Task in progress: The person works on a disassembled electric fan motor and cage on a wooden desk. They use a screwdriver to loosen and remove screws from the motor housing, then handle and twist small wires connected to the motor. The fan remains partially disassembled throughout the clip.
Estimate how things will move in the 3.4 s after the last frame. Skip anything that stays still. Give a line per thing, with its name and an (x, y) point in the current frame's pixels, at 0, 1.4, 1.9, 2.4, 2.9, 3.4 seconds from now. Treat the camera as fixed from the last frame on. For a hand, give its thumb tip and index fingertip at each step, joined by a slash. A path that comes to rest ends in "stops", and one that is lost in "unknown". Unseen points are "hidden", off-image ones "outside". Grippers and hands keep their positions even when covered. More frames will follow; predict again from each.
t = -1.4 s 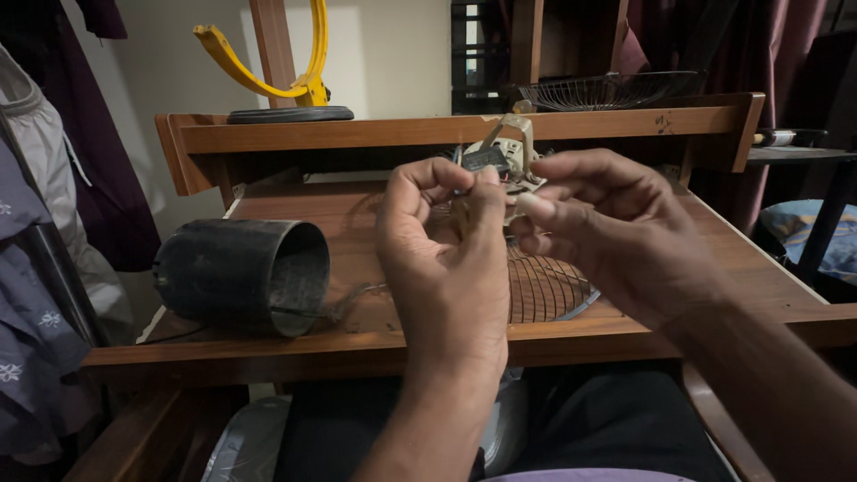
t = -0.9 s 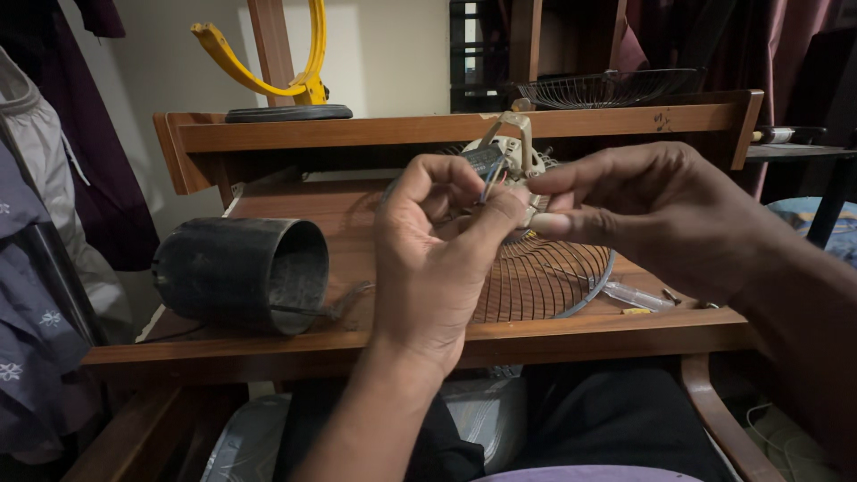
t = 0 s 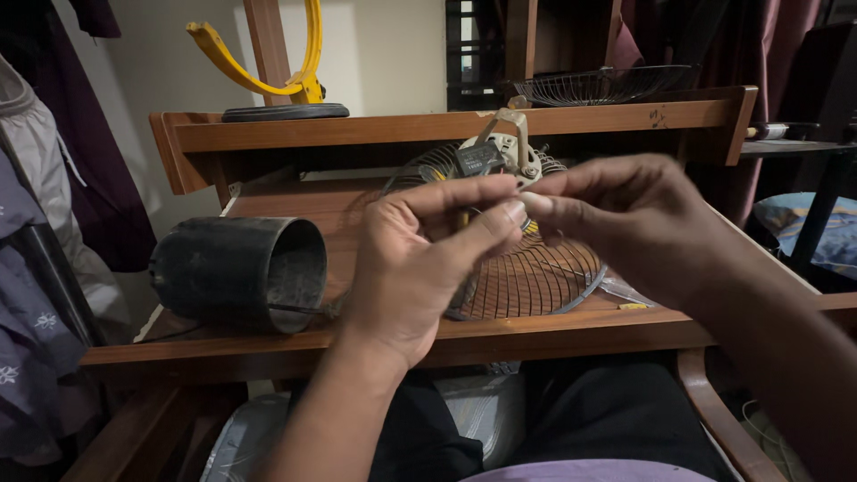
left hand: (516, 210)/(518, 184) (501, 207)/(502, 193) (511, 207)/(515, 191) (490, 205)/(492, 191) (488, 189)/(492, 175) (499, 191)/(480, 166)
right hand: (553, 207)/(534, 206) (536, 179)/(535, 231) (533, 165)/(516, 226) (521, 207)/(512, 199) (560, 162)/(570, 226) (563, 171)/(545, 225)

